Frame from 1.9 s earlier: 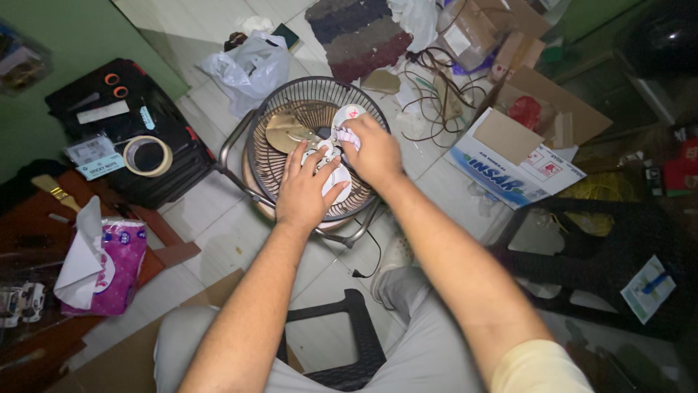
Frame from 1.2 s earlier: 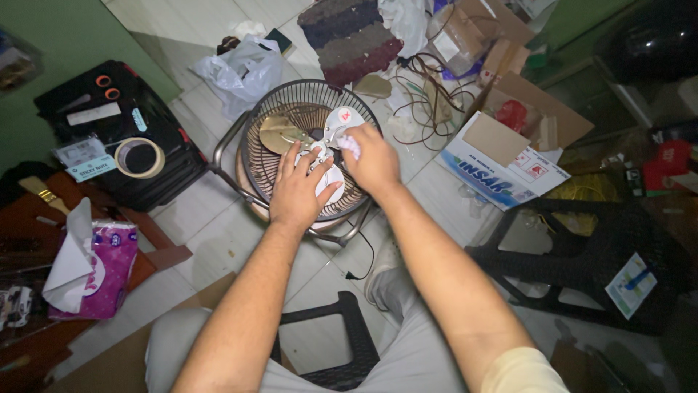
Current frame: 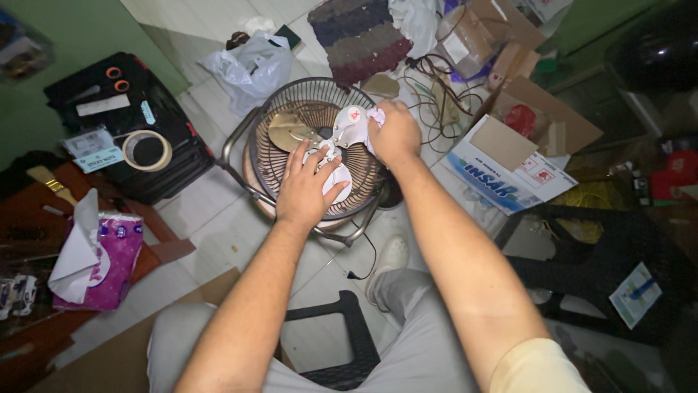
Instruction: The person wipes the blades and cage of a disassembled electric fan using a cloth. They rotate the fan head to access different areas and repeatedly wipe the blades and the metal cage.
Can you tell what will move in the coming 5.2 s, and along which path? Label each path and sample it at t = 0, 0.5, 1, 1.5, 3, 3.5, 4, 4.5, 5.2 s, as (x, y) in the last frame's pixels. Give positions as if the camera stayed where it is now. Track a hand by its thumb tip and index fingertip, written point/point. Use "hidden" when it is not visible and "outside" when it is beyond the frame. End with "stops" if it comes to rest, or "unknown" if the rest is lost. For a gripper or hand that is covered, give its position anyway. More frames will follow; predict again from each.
white and purple cloth: (375, 118) (362, 127) (335, 152) (363, 128) (358, 141) (361, 127) (366, 123) (366, 131) (374, 159)
left hand: (346, 186)/(340, 159) (347, 185)/(339, 158) (347, 185)/(339, 162) (347, 185)/(341, 159) (345, 184)/(339, 160) (347, 185)/(339, 160) (346, 187)/(338, 161) (347, 187)/(337, 157) (322, 174)/(319, 154)
right hand: (373, 119)/(378, 109) (357, 129)/(359, 114) (336, 157)/(329, 143) (357, 130)/(358, 117) (353, 144)/(352, 130) (358, 133)/(357, 118) (367, 132)/(368, 117) (365, 134)/(363, 119) (367, 167)/(368, 153)

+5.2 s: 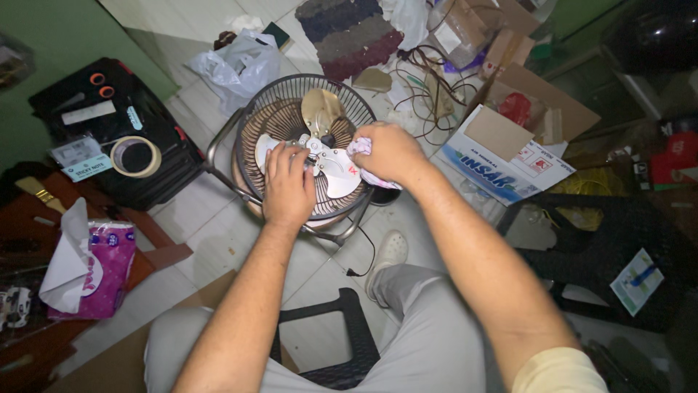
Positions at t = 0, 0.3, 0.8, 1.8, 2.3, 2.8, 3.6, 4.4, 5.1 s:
white and purple cloth: (363, 154) (366, 189) (383, 135) (341, 114) (352, 112) (354, 112) (339, 125) (337, 120) (342, 113)
left hand: (311, 171)/(307, 151) (306, 165)/(303, 142) (333, 175)/(299, 134) (336, 179)/(295, 134) (337, 178)/(295, 135) (335, 178)/(304, 139) stops
right hand: (356, 162)/(357, 148) (352, 193)/(347, 175) (366, 126)/(375, 108) (338, 118)/(336, 104) (348, 115)/(349, 104) (348, 113)/(349, 99) (336, 128)/(332, 114) (335, 126)/(333, 113) (335, 115)/(335, 101)

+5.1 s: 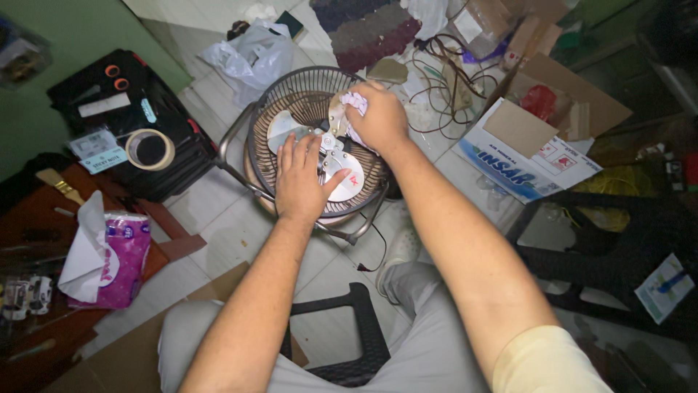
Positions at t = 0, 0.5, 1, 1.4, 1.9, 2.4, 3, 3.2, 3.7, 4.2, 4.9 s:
white and purple cloth: (354, 105) (349, 110) (345, 117) (342, 119) (344, 111) (342, 98) (338, 98) (336, 116) (335, 112) (341, 102) (341, 124)
right hand: (347, 106)/(348, 92) (347, 114)/(345, 98) (344, 121)/(340, 107) (341, 123)/(336, 110) (342, 117)/(337, 101) (340, 103)/(339, 86) (336, 101)/(333, 89) (336, 123)/(329, 108) (335, 117)/(330, 104) (339, 106)/(338, 91) (339, 128)/(335, 116)

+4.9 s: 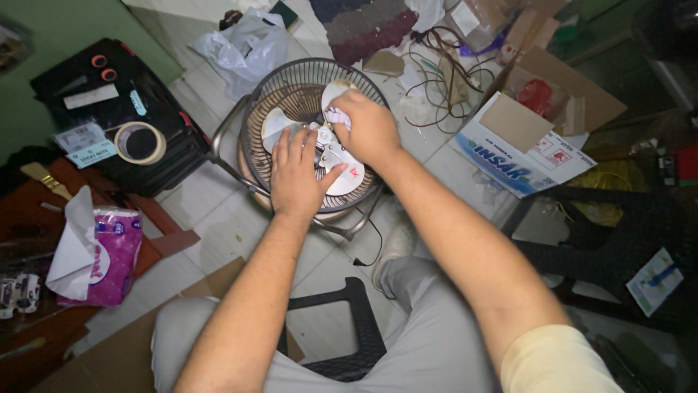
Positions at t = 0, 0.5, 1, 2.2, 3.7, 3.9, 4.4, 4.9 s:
white and purple cloth: (338, 118) (340, 117) (359, 111) (328, 113) (365, 126) (356, 119) (367, 127) (368, 118)
right hand: (337, 122)/(332, 110) (339, 121)/(333, 107) (346, 104)/(354, 90) (331, 130)/(338, 96) (357, 108)/(362, 95) (346, 115)/(348, 101) (360, 109)/(359, 97) (361, 98)/(361, 84)

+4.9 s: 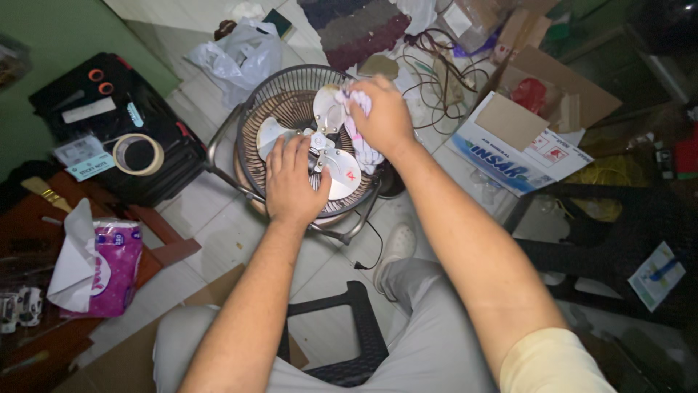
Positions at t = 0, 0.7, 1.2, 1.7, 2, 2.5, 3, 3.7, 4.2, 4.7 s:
white and purple cloth: (359, 122) (345, 122) (326, 132) (353, 123) (360, 125) (360, 125) (359, 120) (357, 125) (366, 134) (341, 116)
left hand: (327, 169)/(307, 137) (323, 174)/(305, 136) (324, 177)/(306, 141) (335, 170)/(306, 137) (339, 172)/(307, 137) stops
right hand: (351, 102)/(351, 88) (352, 125)/(347, 102) (334, 132)/(325, 116) (357, 122)/(345, 97) (353, 118)/(348, 107) (361, 117)/(347, 97) (361, 120)/(353, 101) (360, 131)/(354, 106) (368, 120)/(362, 102) (349, 120)/(329, 100)

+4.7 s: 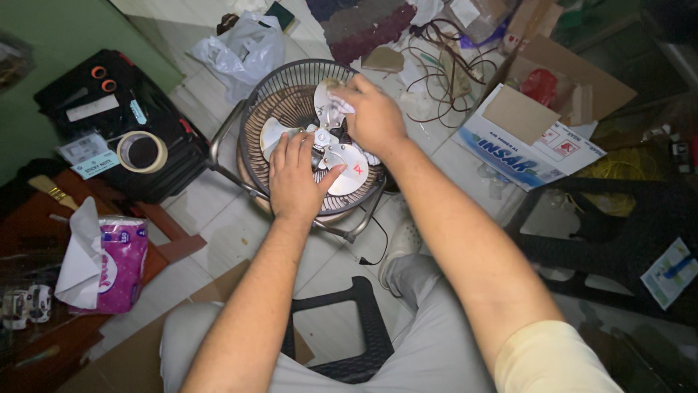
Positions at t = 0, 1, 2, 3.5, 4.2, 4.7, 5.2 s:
white and purple cloth: (345, 109) (336, 96) (341, 96) (338, 94) (340, 104) (361, 116) (357, 106)
right hand: (352, 113)/(333, 92) (346, 103)/(328, 81) (353, 96)/(332, 76) (348, 92)/(328, 75) (359, 108)/(333, 89) (366, 118)/(351, 96) (365, 111)/(347, 83)

